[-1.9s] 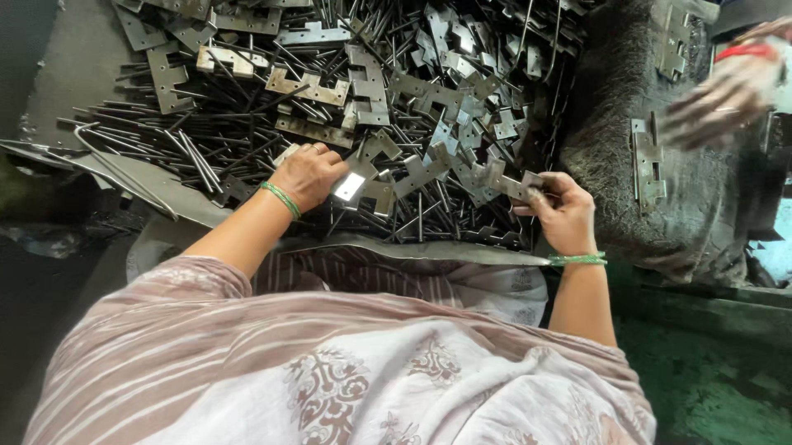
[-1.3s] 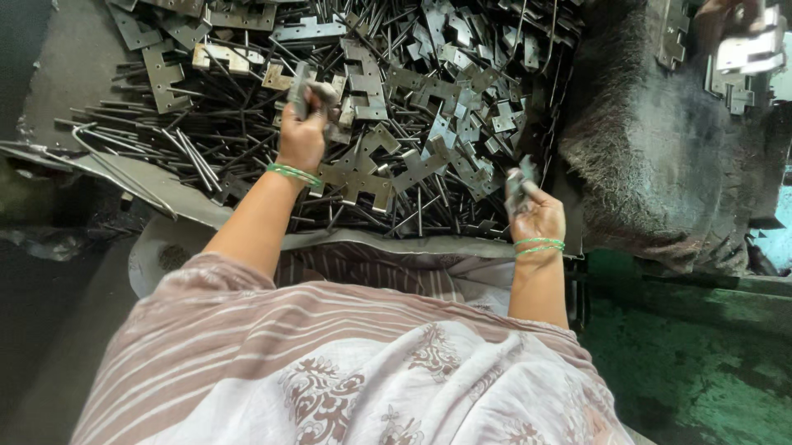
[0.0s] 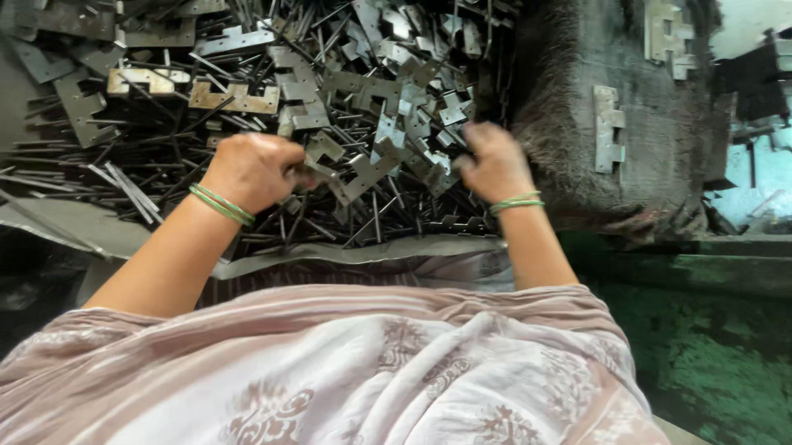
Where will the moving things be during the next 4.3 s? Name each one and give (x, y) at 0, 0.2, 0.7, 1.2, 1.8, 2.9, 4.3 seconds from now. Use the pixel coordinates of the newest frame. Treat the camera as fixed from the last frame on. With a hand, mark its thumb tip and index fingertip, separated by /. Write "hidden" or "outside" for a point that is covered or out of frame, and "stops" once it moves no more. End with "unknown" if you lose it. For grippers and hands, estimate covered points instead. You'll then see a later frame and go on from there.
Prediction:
notched steel hinge leaf: (316, 167) (270, 158) (152, 155) (296, 178) (327, 182) (581, 115) (581, 115)
notched steel hinge leaf: hidden hidden (432, 192) (464, 185) (346, 219) (588, 116) (588, 116)
notched steel hinge leaf: hidden hidden hidden hidden hidden (239, 143) (327, 198)
notched steel hinge leaf: hidden hidden hidden hidden hidden (450, 102) (340, 210)
left hand: (309, 178)/(295, 167) (247, 118)/(245, 115) (142, 135)/(151, 94) (290, 198)/(292, 169) (332, 196)/(342, 183) (209, 138)/(202, 129) (335, 188)/(342, 186)
right hand: (472, 164)/(475, 131) (438, 195)/(431, 147) (463, 207)/(451, 199) (485, 207)/(476, 179) (360, 224)/(353, 190) (441, 144)/(437, 138) (360, 247)/(331, 202)

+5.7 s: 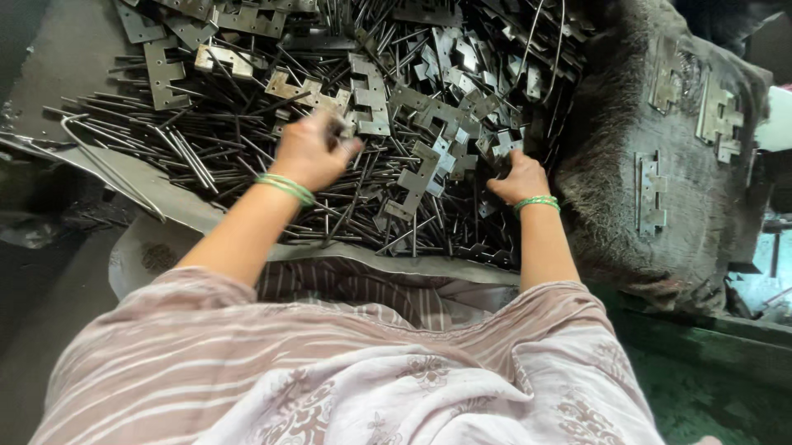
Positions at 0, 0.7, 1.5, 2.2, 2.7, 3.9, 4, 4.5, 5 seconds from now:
notched steel hinge leaf: (329, 124) (271, 145) (492, 215) (652, 154) (650, 186) hidden hidden hidden hidden
notched steel hinge leaf: (506, 151) (515, 186) (499, 225) (654, 160) (659, 190) hidden hidden hidden hidden
notched steel hinge leaf: hidden hidden hidden (401, 196) (332, 154) (401, 200) (433, 202) (733, 201) (664, 204)
notched steel hinge leaf: hidden hidden hidden hidden hidden (471, 200) (441, 227) (743, 206) (674, 207)
notched steel hinge leaf: (415, 182) (415, 182) (415, 182) (415, 182) (415, 182) hidden hidden (427, 201) (345, 132)
left hand: (354, 147)/(339, 134) (274, 121)/(281, 113) (368, 121)/(388, 95) (349, 164)/(379, 144) (286, 181)/(282, 130) (392, 174)/(408, 166) (409, 166)/(426, 175) (422, 187)/(440, 148) (295, 109)/(310, 100)
right hand: (491, 183)/(510, 162) (524, 177)/(528, 161) (513, 235)/(508, 204) (642, 196)/(676, 157) (486, 249)/(479, 241) (461, 227)/(469, 209) (430, 243)/(440, 208) (690, 233)/(734, 215) (507, 162)/(496, 129)

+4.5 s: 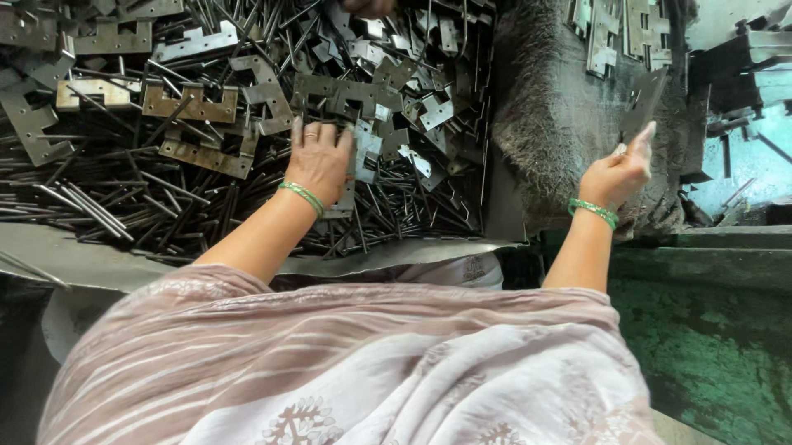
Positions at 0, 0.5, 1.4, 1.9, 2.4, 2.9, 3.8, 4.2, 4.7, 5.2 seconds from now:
notched steel hinge leaf: (641, 105) (573, 126) (573, 126) (573, 126) hidden hidden hidden hidden hidden hidden
notched steel hinge leaf: (648, 108) (583, 127) (583, 127) (583, 127) hidden hidden hidden hidden hidden hidden
notched steel hinge leaf: (344, 185) (198, 142) (191, 111) (301, 190) (572, 117) (603, 129) stops
notched steel hinge leaf: hidden hidden (438, 184) (317, 207) (582, 121) (612, 131) stops
notched steel hinge leaf: hidden hidden hidden hidden hidden (307, 215) (355, 220) (337, 211) (309, 189) (296, 189)
notched steel hinge leaf: hidden hidden hidden hidden hidden hidden (422, 199) (423, 200) (408, 211) (430, 191)
left hand: (343, 172)/(348, 126) (137, 131)/(152, 116) (223, 113)/(214, 102) (270, 161)/(319, 165) (288, 214)/(282, 174) (271, 205)/(269, 153) (338, 251)/(353, 200) (321, 240)/(338, 180) (325, 205)/(322, 187) (292, 175)/(304, 157)
right hand: (618, 147)/(654, 118) (428, 122)/(406, 91) (451, 196)/(450, 176) (336, 233)/(320, 195) (560, 145)/(578, 129) (460, 134)/(463, 120) (431, 214)/(432, 195) (433, 203)/(432, 195) (403, 205)/(414, 202) (410, 205)/(431, 170)

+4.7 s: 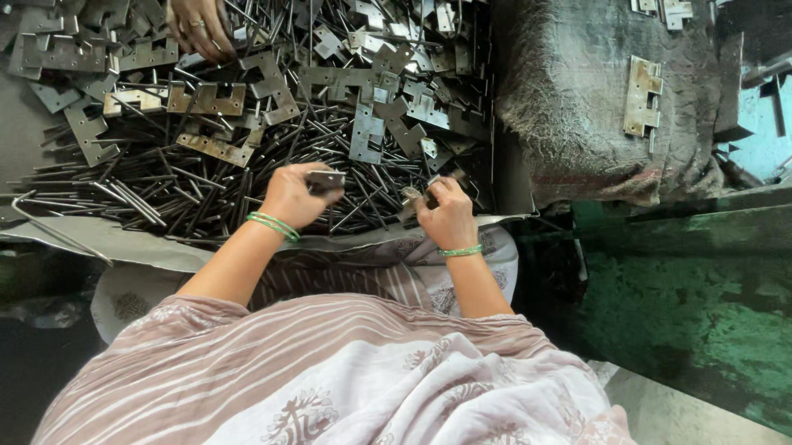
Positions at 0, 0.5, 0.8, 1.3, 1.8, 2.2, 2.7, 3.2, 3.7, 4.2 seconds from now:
notched steel hinge leaf: (324, 182) (309, 181) (285, 133) (391, 162) (383, 147) (632, 52) (607, 93) stops
notched steel hinge leaf: (421, 200) (440, 180) (442, 176) (453, 174) (396, 172) (636, 56) (618, 92) stops
notched steel hinge leaf: (337, 83) (337, 83) (337, 83) (337, 83) (337, 83) (337, 83) (349, 116) (210, 138) (324, 97) (346, 185)
notched steel hinge leaf: hidden hidden hidden hidden hidden hidden hidden hidden (461, 166) (391, 144)
left hand: (340, 196)/(336, 179) (304, 167)/(314, 149) (313, 162)/(309, 105) (383, 157)/(397, 149) (392, 134)/(400, 140) (389, 140)/(374, 85) (339, 150)/(327, 82) (212, 146)/(216, 89) (341, 142)/(348, 131) (321, 149)/(351, 146)
right hand: (418, 196)/(430, 192) (425, 196)/(444, 158) (428, 192)/(465, 150) (456, 175)/(471, 154) (403, 182)/(396, 132) (614, 101)/(639, 58) (448, 120)/(447, 114) (420, 173)/(418, 169) (476, 165)/(466, 160) (411, 186)/(385, 174)

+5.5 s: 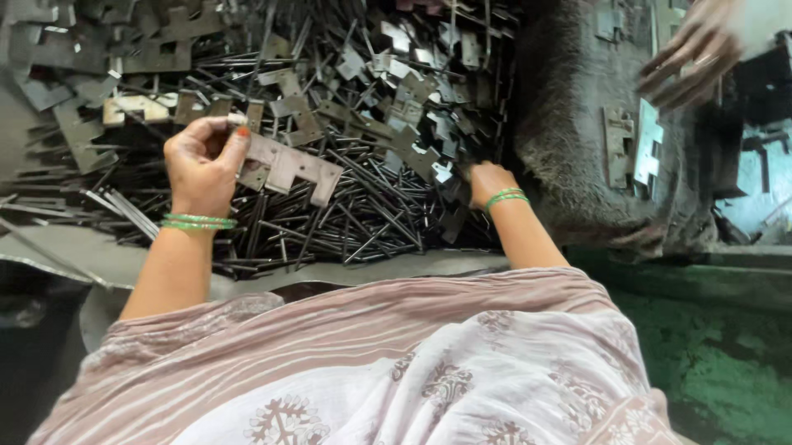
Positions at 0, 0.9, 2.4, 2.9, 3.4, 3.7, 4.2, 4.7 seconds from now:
notched steel hinge leaf: (287, 166) (309, 166) (617, 120) (605, 132) hidden hidden hidden hidden
notched steel hinge leaf: hidden (498, 234) (625, 123) (616, 132) hidden hidden hidden hidden
notched steel hinge leaf: hidden hidden hidden (277, 161) (210, 116) (326, 158) (297, 206) (624, 101)
notched steel hinge leaf: hidden hidden hidden hidden (402, 218) (423, 226) (312, 220) (636, 105)
notched steel hinge leaf: hidden hidden hidden hidden hidden (233, 165) (233, 165) (212, 162)
left hand: (248, 132)/(244, 125) (320, 164)/(320, 155) (270, 121)/(250, 111) (257, 181)/(250, 141) (271, 136)/(250, 94) (321, 176)/(327, 140) (335, 190)/(353, 192) (240, 166)/(190, 152)
right hand: (470, 206)/(472, 181) (538, 213)/(537, 218) (607, 133)/(628, 92) (416, 174)/(424, 129) (450, 227)/(438, 208) (463, 228)/(450, 207) (354, 235)/(343, 191) (603, 135)/(621, 113)

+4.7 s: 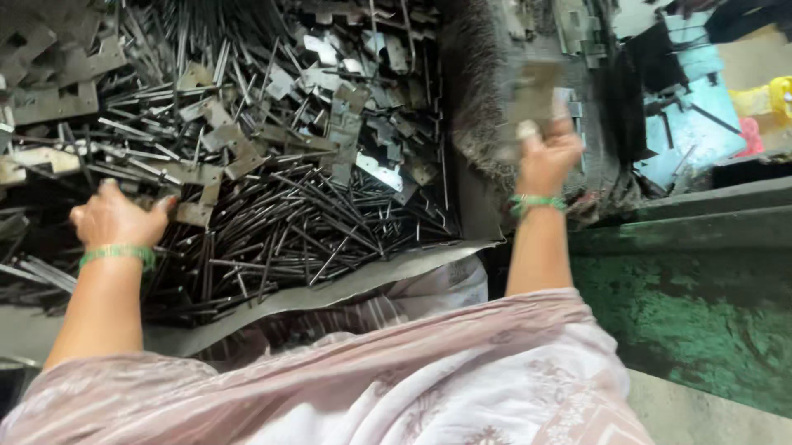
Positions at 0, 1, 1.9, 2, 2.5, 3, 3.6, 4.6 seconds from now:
notched steel hinge leaf: (531, 99) (496, 146) (496, 146) (496, 146) hidden hidden hidden hidden
notched steel hinge leaf: (541, 101) (503, 145) (503, 145) (503, 145) hidden hidden hidden hidden
notched steel hinge leaf: (139, 206) (65, 208) (255, 236) (265, 231) (456, 157) (526, 137) (526, 137) hidden
notched steel hinge leaf: hidden hidden (308, 212) (289, 242) (464, 160) (535, 137) (535, 137) hidden
notched steel hinge leaf: hidden hidden (132, 175) (132, 175) (174, 156) (214, 137) (117, 178) (181, 209)
notched steel hinge leaf: hidden hidden hidden hidden hidden hidden (354, 148) (381, 185)
left hand: (172, 205)/(110, 198) (99, 193)/(77, 154) (230, 207)/(257, 194) (264, 203)/(278, 201) (184, 179)/(196, 120) (211, 161)/(218, 145) (169, 166)/(152, 139) (198, 184)/(203, 173)
right hand: (522, 127)/(533, 106) (364, 206)/(361, 196) (334, 235)/(334, 215) (301, 267)/(293, 235) (468, 177)/(467, 149) (443, 126)/(450, 95) (356, 163)/(362, 143) (383, 186)/(378, 173)

